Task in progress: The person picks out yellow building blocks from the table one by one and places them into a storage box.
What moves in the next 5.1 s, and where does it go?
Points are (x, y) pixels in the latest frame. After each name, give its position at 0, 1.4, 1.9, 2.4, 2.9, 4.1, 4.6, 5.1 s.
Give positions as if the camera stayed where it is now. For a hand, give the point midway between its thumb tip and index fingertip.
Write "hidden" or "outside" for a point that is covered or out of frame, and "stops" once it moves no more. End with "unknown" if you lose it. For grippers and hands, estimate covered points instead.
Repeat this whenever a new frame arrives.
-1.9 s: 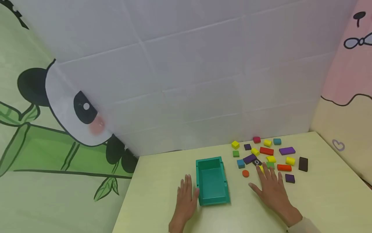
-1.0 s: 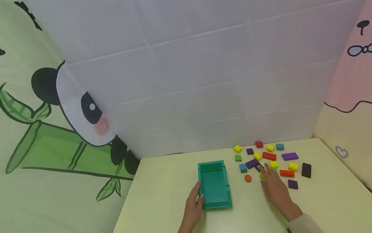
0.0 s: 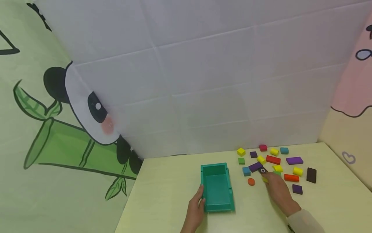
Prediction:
yellow cylinder block: (266, 180) (261, 176) (256, 174) (250, 174) (244, 173) (220, 181) (216, 187) (213, 193)
right hand: (258, 179) (253, 175) (249, 174) (243, 173) (237, 173) (214, 180) (209, 186) (206, 192)

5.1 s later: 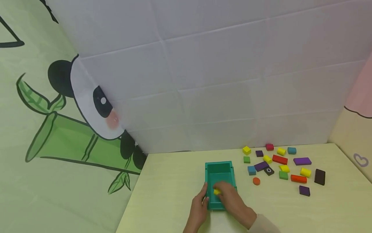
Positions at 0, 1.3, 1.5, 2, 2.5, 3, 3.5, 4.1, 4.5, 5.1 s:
right hand: (210, 190) (207, 194) (207, 195) (207, 195) (207, 192) (209, 184) (215, 178) (230, 170) (240, 168) (255, 164)

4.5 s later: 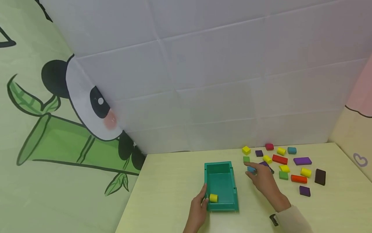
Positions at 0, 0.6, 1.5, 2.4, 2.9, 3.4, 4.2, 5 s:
right hand: (239, 168) (255, 164) (275, 169) (274, 165) (274, 166) (275, 171) (277, 170) (269, 164)

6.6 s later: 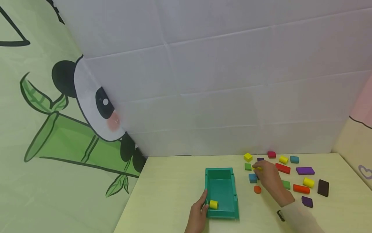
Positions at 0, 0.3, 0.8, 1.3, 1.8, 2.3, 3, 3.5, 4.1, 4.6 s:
flat yellow square block: (257, 168) (253, 170) (241, 172) (229, 177) (223, 181) (216, 188) (213, 192) (212, 195) stops
right hand: (248, 168) (243, 170) (232, 172) (220, 177) (214, 182) (208, 187) (207, 192) stops

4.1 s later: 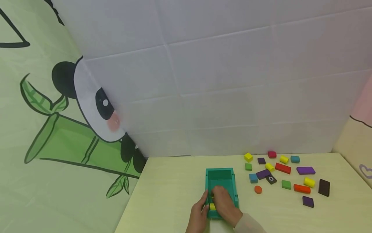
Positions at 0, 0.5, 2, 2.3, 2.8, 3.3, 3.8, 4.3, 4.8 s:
right hand: (208, 195) (207, 195) (223, 173) (230, 170) (241, 166) (248, 165) (254, 164) (257, 164) (259, 165)

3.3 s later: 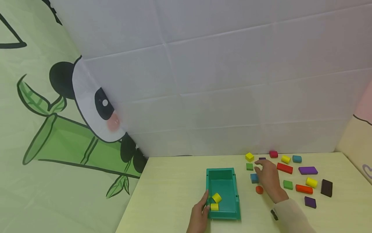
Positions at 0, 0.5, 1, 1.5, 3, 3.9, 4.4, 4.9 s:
yellow cylinder block: (270, 167) (269, 167) (269, 166) (269, 166) (271, 166) (262, 162) (255, 160) (249, 161)
right hand: (249, 165) (255, 164) (258, 165) (260, 165) (265, 164) (255, 160) (248, 159) (241, 159)

